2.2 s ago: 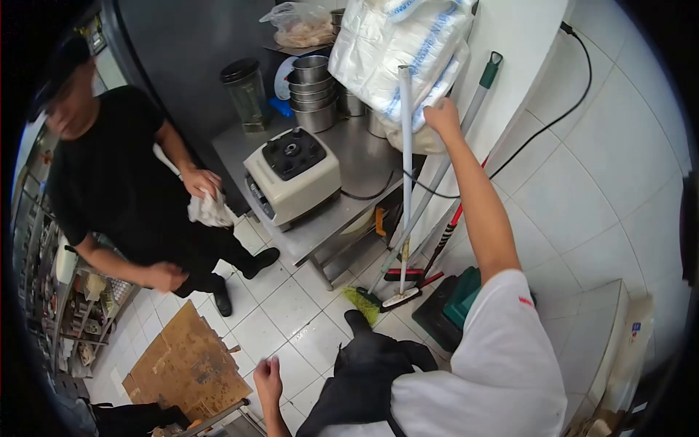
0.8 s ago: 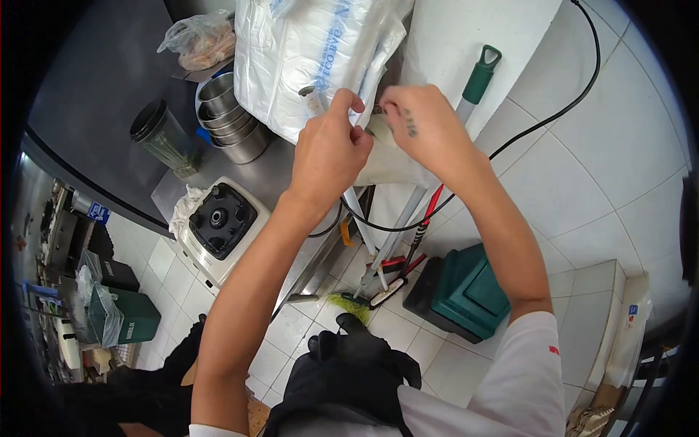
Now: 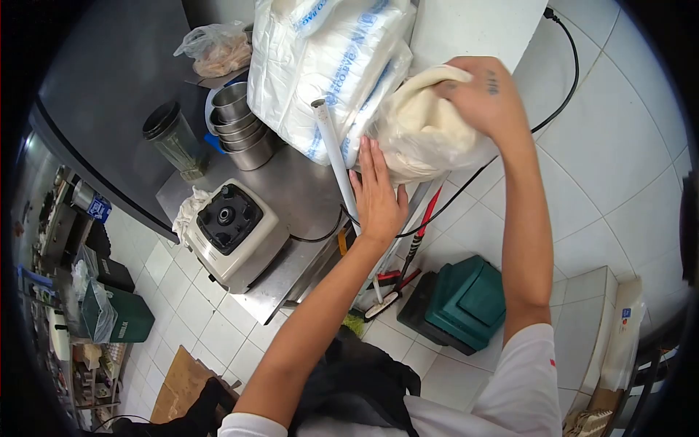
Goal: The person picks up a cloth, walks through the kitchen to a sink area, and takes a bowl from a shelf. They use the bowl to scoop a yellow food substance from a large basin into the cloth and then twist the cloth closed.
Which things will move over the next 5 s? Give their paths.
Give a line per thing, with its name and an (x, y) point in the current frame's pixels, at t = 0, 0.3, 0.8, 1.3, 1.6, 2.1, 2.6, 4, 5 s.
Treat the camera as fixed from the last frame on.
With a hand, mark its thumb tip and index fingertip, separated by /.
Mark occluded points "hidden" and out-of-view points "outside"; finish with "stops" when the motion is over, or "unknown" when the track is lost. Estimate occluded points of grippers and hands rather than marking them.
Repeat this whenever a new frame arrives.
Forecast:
off-white cloth with teal print: hidden (417, 122) (491, 127) (436, 433) outside outside outside outside (383, 232)
bundle of beige cloths: (431, 115) (499, 131) (590, 243) outside outside outside (188, 418) (283, 410) (630, 141)
clear plastic bag: (417, 153) (420, 157) (415, 175) (352, 294) (352, 294) (352, 294) (352, 294) (352, 294) (466, 177)
left hand: (405, 185)/(378, 143) (407, 186)/(386, 134) (403, 199)/(383, 151) (332, 379)/(325, 352) outside/(296, 412) outside outside outside (434, 133)/(369, 157)
right hand: (446, 85)/(446, 74) (543, 100)/(543, 77) (666, 262)/(686, 246) outside outside outside (148, 412)/(146, 409) (293, 434)/(271, 415) unknown

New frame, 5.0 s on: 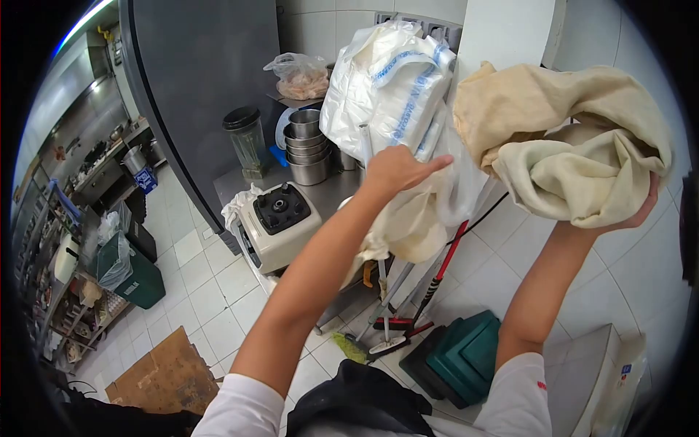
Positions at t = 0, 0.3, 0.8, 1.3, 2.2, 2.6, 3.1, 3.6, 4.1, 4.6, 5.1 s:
off-white cloth with teal print: (404, 227) (416, 227) (372, 240) (389, 245) (388, 247) (393, 279) (384, 271) (400, 283) (399, 307) (270, 356) (152, 421)
bundle of beige cloths: (568, 142) (554, 125) (385, 184) (433, 220) (474, 162) (462, 179) (449, 195) (428, 186) (383, 219) (383, 219) hidden
clear plastic bag: (461, 180) (450, 156) (409, 119) (412, 149) (444, 134) (420, 170) (399, 167) (422, 177) (402, 189) (243, 328) hidden
left hand: (448, 159)/(404, 174) (436, 164)/(426, 169) (399, 136)/(401, 136) (432, 158)/(429, 157) (439, 142)/(434, 150) (424, 212)/(404, 201) (394, 182)/(392, 192) (419, 199)/(406, 221) (425, 220)/(420, 235) (204, 356)/(210, 351) outside
right hand: (629, 156)/(652, 150) (617, 156)/(625, 134) (445, 158)/(450, 137) (409, 158)/(407, 140) (397, 147)/(391, 139) (398, 154)/(390, 152) (454, 242)/(469, 234) (407, 179)/(409, 177) (421, 171)/(420, 164) (321, 318)/(318, 283) (172, 371)/(167, 355)

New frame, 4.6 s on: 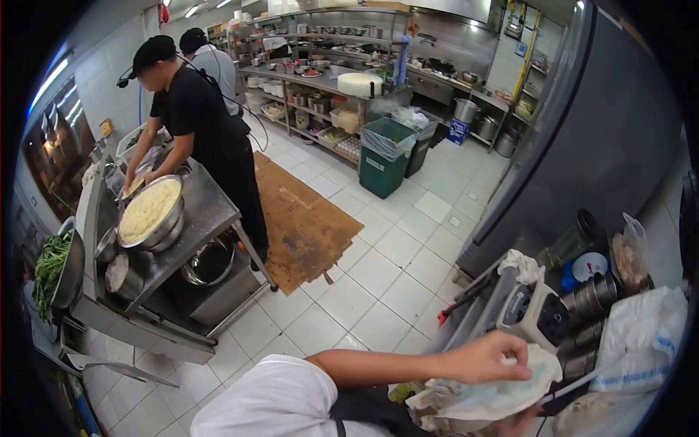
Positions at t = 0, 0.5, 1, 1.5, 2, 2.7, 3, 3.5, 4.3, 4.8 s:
off-white cloth with teal print: (486, 393) (316, 257) (309, 182) (326, 134) (271, 109) (150, 330) (164, 290) (162, 323) (178, 321) (200, 409)
left hand: (528, 373)/(519, 368) (267, 252)/(265, 237) (248, 209)/(239, 202) (301, 137)/(293, 125) (212, 80)/(210, 71) (108, 360)/(108, 347) (129, 297)/(127, 293) (129, 369)/(117, 368) (145, 362)/(139, 338) outside
right hand: (509, 408)/(533, 391) (398, 280)/(408, 266) (368, 151)/(371, 145) (374, 123)/(378, 120) (351, 138)/(358, 127) (244, 308)/(240, 308) (262, 343)/(263, 345) (255, 266)/(239, 290) (272, 319)/(272, 324) (244, 333)/(246, 352)

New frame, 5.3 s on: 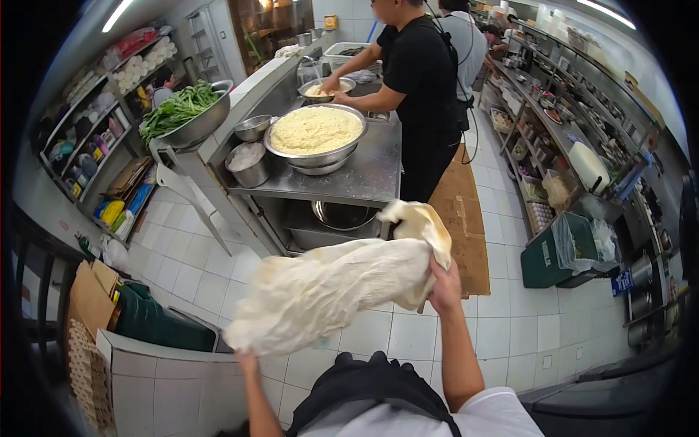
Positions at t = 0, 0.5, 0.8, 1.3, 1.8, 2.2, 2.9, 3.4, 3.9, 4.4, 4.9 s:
off-white cloth with teal print: (339, 284) (422, 306) (397, 289) (328, 293) (400, 288) (470, 314) (483, 303) (519, 263) (528, 233) (550, 230) (518, 266)
left hand: (252, 340)/(241, 340) (397, 321)/(399, 294) (354, 254)/(363, 243) (266, 255)/(286, 250) (366, 281)/(349, 260) (436, 307)/(438, 298) (475, 304)/(496, 294) (502, 274)/(497, 254) (523, 205)/(530, 198) (533, 199)/(537, 197) (509, 269)/(503, 270)
right hand: (430, 256)/(430, 245) (420, 314)/(405, 305) (439, 275)/(459, 252) (391, 284)/(382, 288) (442, 261)/(421, 258) (525, 288)/(510, 275) (495, 322)/(496, 306) (522, 277)/(527, 269) (544, 274)/(547, 273) (570, 255)/(571, 255) (537, 298)/(533, 302)

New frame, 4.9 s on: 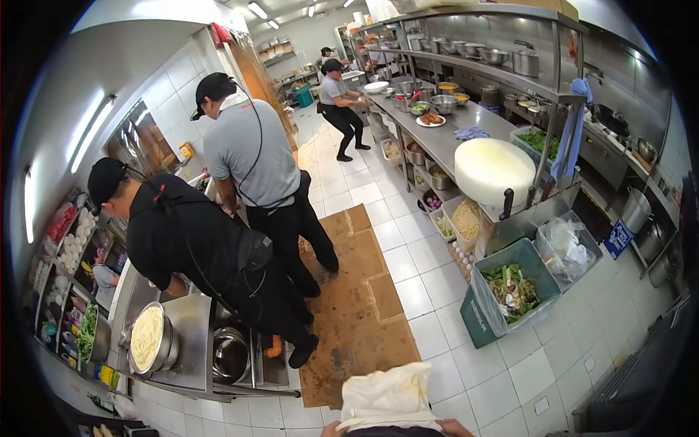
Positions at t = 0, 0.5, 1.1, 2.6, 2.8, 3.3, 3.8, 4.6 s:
off-white cloth with teal print: (387, 400) (424, 379) (443, 335) (348, 414) (346, 402) (360, 345) (367, 268) (354, 178)
left hand: (349, 424)/(346, 422) (389, 380)/(384, 380) (406, 324)/(399, 326) (312, 420)/(308, 418) (317, 411)/(313, 409) (332, 353)/(327, 355) (346, 276)/(341, 280) (336, 172)/(334, 174)
right hand: (439, 417)/(440, 419) (473, 395)/(471, 403) (485, 347)/(482, 354) (389, 404)/(397, 406) (385, 393)/(393, 397) (396, 328)/(402, 334) (406, 253)/(410, 261) (372, 186)/(379, 192)

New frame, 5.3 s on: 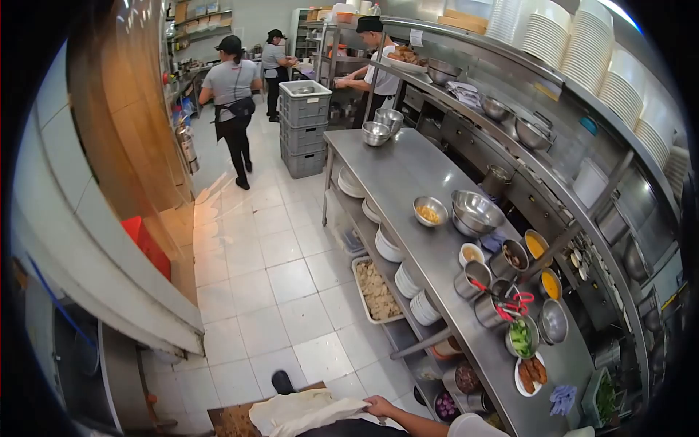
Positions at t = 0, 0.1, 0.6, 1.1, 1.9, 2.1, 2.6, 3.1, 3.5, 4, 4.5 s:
off-white cloth with teal print: (306, 413) (300, 393) (300, 296) (307, 239) (294, 232) (294, 216) (289, 199) (286, 218) (278, 251) (273, 256) (257, 288)
left hand: (278, 436)/(272, 436) (271, 415)/(265, 414) (260, 280)/(257, 279) (282, 230)/(279, 231) (289, 207)/(291, 208) (284, 194)/(288, 193) (281, 198)/(288, 196) (278, 195)/(285, 197) (265, 218)/(268, 221) (266, 222)/(270, 224) (256, 251)/(261, 251)
right hand: (364, 407)/(361, 403) (361, 395)/(357, 391) (336, 329)/(336, 323) (334, 260)/(340, 270) (288, 272)/(302, 275) (303, 248)/(311, 248) (286, 190)/(290, 189) (296, 248)/(299, 249) (273, 308)/(273, 311) (263, 311)/(267, 316) (244, 336)/(247, 342)

